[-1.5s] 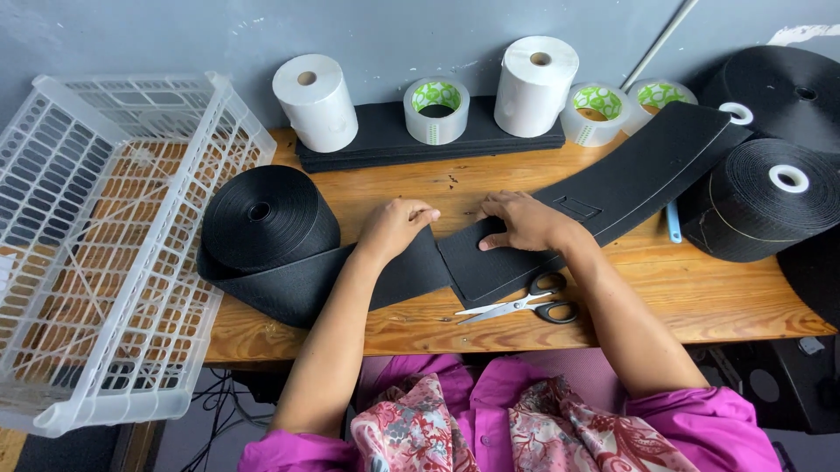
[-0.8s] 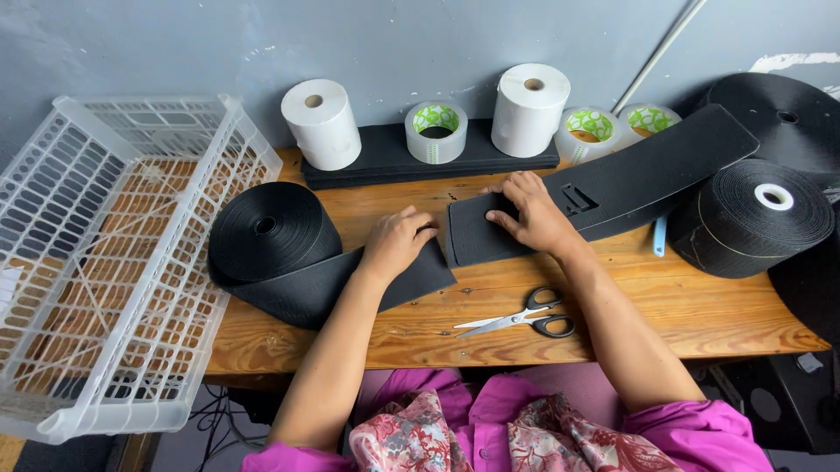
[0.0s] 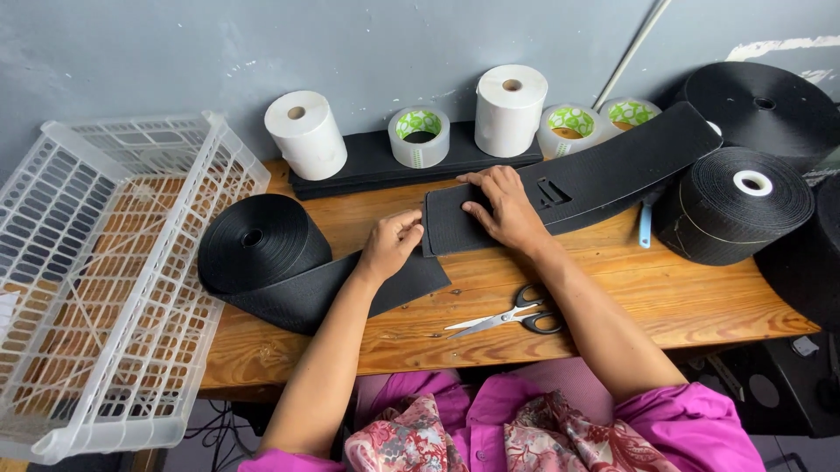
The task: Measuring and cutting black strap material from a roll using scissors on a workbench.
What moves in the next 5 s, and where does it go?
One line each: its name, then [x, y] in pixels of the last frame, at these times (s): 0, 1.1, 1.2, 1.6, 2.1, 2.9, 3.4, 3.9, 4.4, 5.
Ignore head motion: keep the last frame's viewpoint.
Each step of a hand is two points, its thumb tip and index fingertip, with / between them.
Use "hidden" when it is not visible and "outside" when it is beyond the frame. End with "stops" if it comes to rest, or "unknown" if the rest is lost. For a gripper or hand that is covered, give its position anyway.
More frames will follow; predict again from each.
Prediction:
black template with matching cut strap piece: [577, 187] [560, 185] [560, 184] [556, 175] [508, 185] [468, 192] [491, 178] [495, 174] [494, 180] [485, 198]
left hand: [420, 227]/[425, 218] [423, 220]/[412, 234] [421, 219]/[414, 231] [437, 235]/[428, 192] [413, 209]/[424, 197] [387, 211]/[391, 190] [405, 238]/[405, 202] [352, 238]/[363, 217] [460, 229]/[424, 170] [380, 187]/[368, 163]
right hand: [464, 205]/[464, 178] [464, 198]/[470, 168] [467, 197]/[475, 172] [472, 196]/[480, 186] [424, 197]/[425, 188] [490, 183]/[503, 168] [510, 167]/[514, 152] [511, 160]/[516, 149] [503, 166]/[510, 149] [515, 188]/[519, 170]

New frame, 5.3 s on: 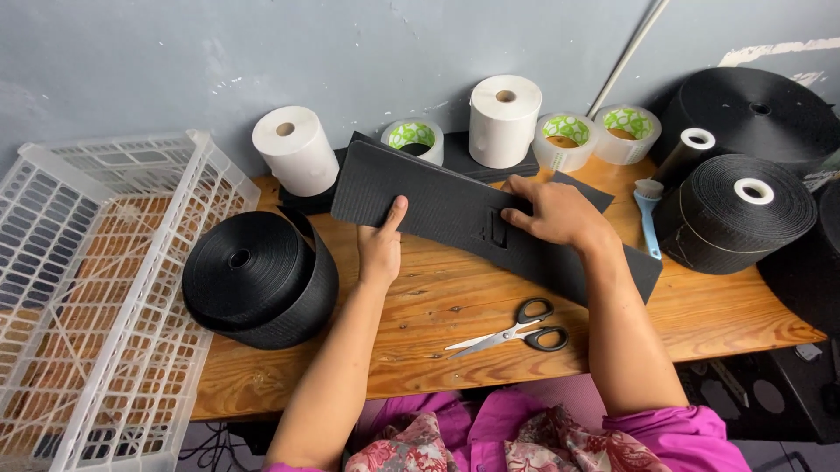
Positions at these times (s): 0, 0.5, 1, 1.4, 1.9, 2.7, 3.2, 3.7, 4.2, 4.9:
black template with matching cut strap piece: [488, 224] [501, 251] [514, 261] [494, 245] [490, 237] [508, 226] [528, 228] [519, 231] [494, 256] [483, 254]
left hand: [403, 198]/[388, 181] [427, 208]/[409, 188] [427, 211]/[416, 190] [368, 194]/[364, 176] [363, 196]/[357, 175] [391, 203]/[383, 193] [393, 237]/[384, 225] [382, 241]/[366, 226] [366, 272]/[349, 234] [472, 287]/[467, 244]
right hand: [509, 215]/[511, 204] [479, 206]/[482, 202] [470, 230]/[481, 214] [531, 259]/[529, 227] [578, 265]/[599, 265] [582, 232]/[592, 215] [605, 225]/[615, 215] [594, 225]/[602, 211] [548, 222]/[541, 216] [514, 240]/[514, 220]

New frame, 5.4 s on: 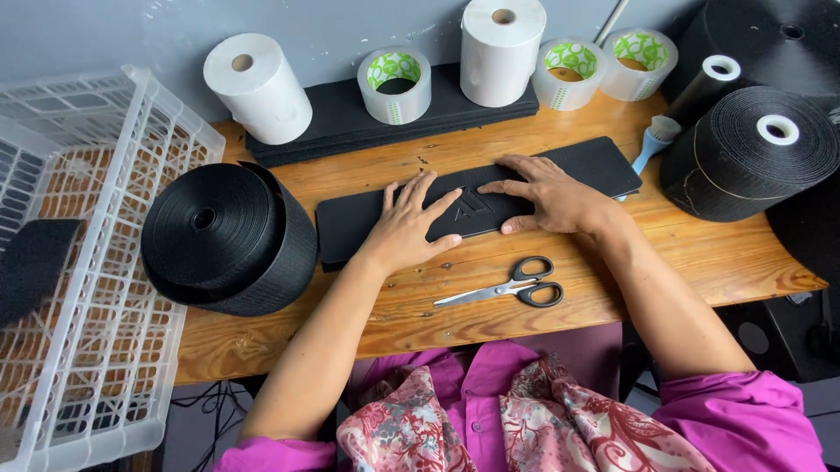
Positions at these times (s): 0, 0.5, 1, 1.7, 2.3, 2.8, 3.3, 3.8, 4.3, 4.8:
left hand: [461, 238]/[459, 192] [462, 239]/[461, 196] [464, 239]/[446, 186] [358, 271]/[347, 234] [334, 289]/[320, 248] [326, 280]/[317, 239] [328, 281]/[317, 240] [329, 282]/[319, 243] [476, 235]/[461, 176] [467, 237]/[462, 180]
right hand: [496, 233]/[481, 190] [499, 235]/[485, 188] [473, 242]/[460, 187] [475, 243]/[462, 193] [479, 242]/[463, 192] [477, 241]/[463, 193] [472, 238]/[460, 191] [474, 237]/[462, 193] [472, 240]/[463, 188] [490, 206]/[483, 174]

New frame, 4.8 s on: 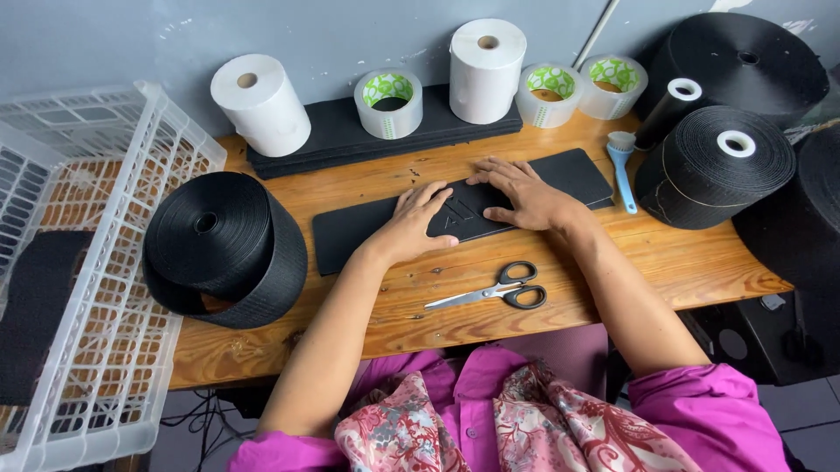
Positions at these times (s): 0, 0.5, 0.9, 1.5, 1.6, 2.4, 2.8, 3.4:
left hand: [457, 243]/[452, 190] [451, 245]/[451, 188] [452, 246]/[452, 193] [472, 241]/[464, 185] [471, 242]/[465, 188] [478, 234]/[467, 195] [478, 239]/[481, 200] [485, 237]/[486, 205]
right hand: [478, 214]/[471, 185] [474, 223]/[473, 188] [470, 231]/[468, 189] [476, 245]/[467, 198] [475, 242]/[468, 198] [579, 206]/[580, 181] [584, 202]/[584, 173] [608, 165]/[600, 157]

